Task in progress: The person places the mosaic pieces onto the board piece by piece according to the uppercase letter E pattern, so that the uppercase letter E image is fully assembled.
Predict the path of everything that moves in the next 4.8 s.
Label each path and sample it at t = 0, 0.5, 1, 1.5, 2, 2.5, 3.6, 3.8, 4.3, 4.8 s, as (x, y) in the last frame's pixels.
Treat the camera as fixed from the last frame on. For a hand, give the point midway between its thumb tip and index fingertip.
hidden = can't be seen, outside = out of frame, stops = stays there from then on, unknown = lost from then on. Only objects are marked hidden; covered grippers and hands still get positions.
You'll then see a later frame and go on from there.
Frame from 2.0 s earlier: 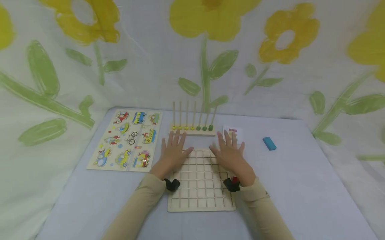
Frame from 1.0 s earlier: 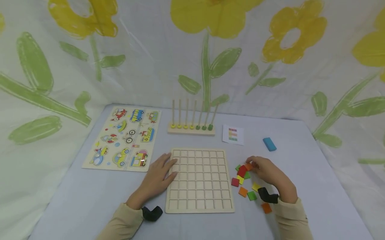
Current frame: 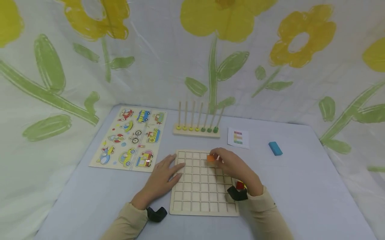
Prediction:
orange square tile: (211, 159) (197, 162) stops
red square tile: (246, 177) (246, 177) (246, 177) (246, 177) (246, 177) (247, 177) (239, 171) (228, 166) (208, 162) (203, 162)
right hand: (209, 160) (195, 163) (195, 163) (194, 162) (231, 163) (245, 177) (237, 173) (226, 169) (206, 163) (202, 164)

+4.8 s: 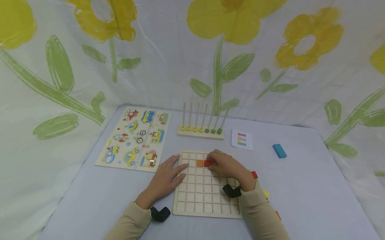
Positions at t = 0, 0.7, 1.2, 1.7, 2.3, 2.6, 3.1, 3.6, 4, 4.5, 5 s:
red square tile: (254, 175) (254, 175) (254, 175) (252, 173) (252, 170) (240, 163) (217, 163) stops
right hand: (205, 165) (205, 165) (238, 162) (250, 174) (249, 171) (238, 165) (216, 166) (214, 165) (213, 165) (213, 165) (227, 167)

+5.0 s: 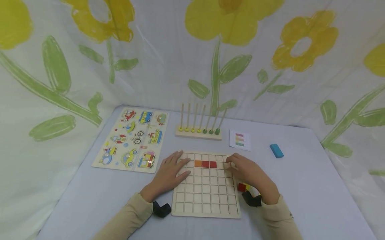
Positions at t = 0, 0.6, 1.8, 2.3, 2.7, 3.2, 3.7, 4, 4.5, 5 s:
red square tile: (241, 187) (241, 187) (224, 177) (202, 172) (198, 171) stops
right hand: (225, 167) (237, 188) (222, 182) (200, 176) (196, 175) (195, 173) (195, 174) (195, 174) (211, 169) (242, 173)

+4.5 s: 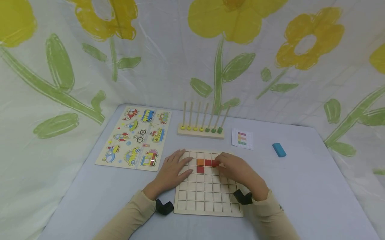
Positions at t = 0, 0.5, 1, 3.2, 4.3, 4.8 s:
green square tile: (248, 172) (248, 171) (249, 171) (200, 178) stops
right hand: (213, 167) (245, 172) (245, 174) (199, 181) (225, 173) (251, 181)

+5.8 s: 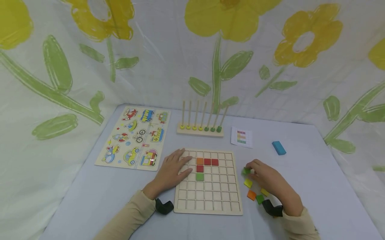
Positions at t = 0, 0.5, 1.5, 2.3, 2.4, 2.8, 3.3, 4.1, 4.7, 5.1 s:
green square tile: (246, 171) (221, 175) (208, 177) stops
yellow square tile: (248, 183) (248, 183) (248, 183) (248, 183) (248, 183) (248, 183) (248, 182) (244, 178) (221, 175) (216, 177)
right hand: (245, 174) (219, 178) (206, 180) (213, 178) (221, 178) (248, 185) (247, 185) (242, 181) (219, 178) (215, 179)

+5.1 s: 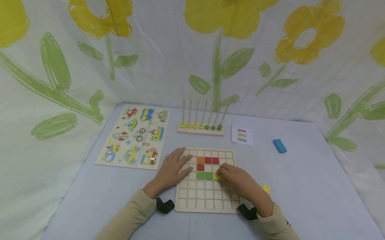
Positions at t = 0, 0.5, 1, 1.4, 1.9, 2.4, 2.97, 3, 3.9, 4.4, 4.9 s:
yellow square tile: (266, 189) (266, 189) (266, 189) (266, 189) (266, 189) (266, 186) (246, 180) (243, 179) (204, 182) stops
right hand: (216, 178) (214, 178) (218, 178) (244, 183) (262, 193) (262, 189) (244, 183) (242, 182) (202, 184) (199, 185) (199, 186)

